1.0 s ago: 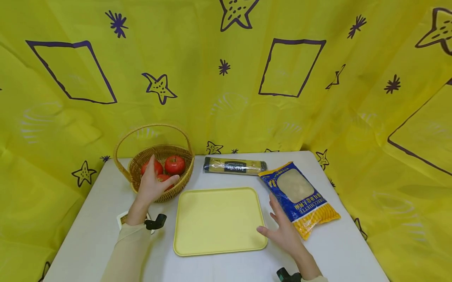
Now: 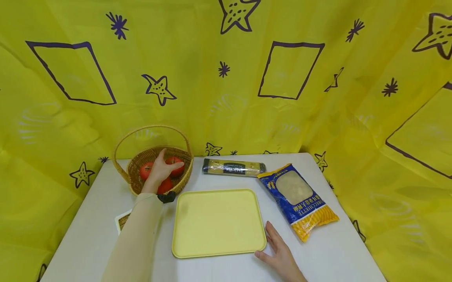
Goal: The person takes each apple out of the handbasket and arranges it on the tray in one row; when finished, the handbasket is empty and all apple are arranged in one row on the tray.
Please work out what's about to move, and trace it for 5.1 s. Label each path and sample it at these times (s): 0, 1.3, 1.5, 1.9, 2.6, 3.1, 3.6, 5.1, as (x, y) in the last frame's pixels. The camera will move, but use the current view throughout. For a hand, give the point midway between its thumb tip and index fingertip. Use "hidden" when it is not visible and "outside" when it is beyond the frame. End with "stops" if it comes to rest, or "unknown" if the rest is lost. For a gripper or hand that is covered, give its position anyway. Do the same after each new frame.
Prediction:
red apple: (174, 165) (175, 166) (175, 165) (174, 159) (182, 167) (203, 186) (228, 203) (248, 212)
left hand: (176, 154) (179, 166) (179, 166) (177, 157) (187, 164) (209, 183) (235, 201) (254, 210)

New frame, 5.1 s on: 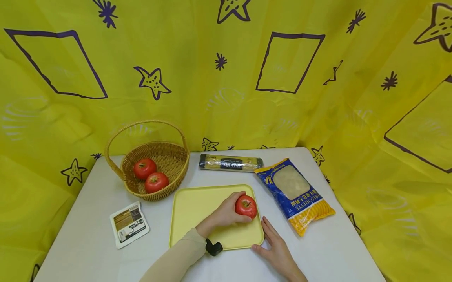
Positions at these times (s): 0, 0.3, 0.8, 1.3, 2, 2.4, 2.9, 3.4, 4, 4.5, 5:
left hand: (252, 206) (253, 206) (253, 206) (252, 204) (215, 176) (185, 165) (150, 152) (145, 148) (148, 153) (147, 158) (150, 164)

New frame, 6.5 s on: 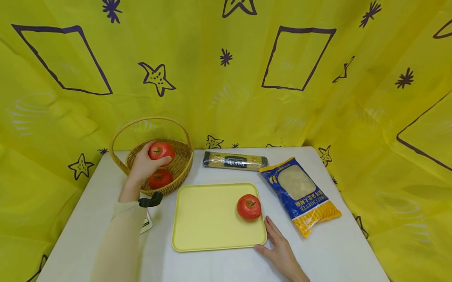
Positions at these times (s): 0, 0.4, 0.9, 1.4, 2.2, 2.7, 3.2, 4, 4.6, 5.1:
red apple: (161, 154) (189, 163) (211, 185) (222, 200) (225, 208) stops
left hand: (165, 149) (195, 161) (219, 182) (228, 198) (231, 207) (231, 206) (229, 201) (172, 162) (154, 149) (161, 155)

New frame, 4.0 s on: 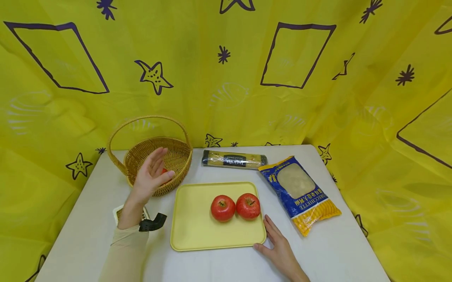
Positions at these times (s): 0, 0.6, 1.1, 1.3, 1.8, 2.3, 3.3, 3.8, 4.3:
red apple: (161, 175) (161, 175) (161, 175) (161, 175) (161, 175) (160, 177) (157, 173) (157, 162) (170, 161)
left hand: (170, 161) (152, 149) (159, 154) (161, 157) (164, 166) (166, 173) (161, 169) (160, 158) (174, 159)

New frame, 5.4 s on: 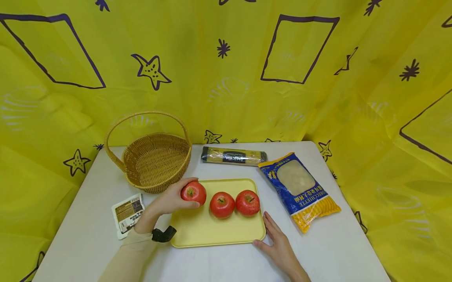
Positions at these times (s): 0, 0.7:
red apple: (194, 193) (194, 205)
left hand: (202, 192) (202, 202)

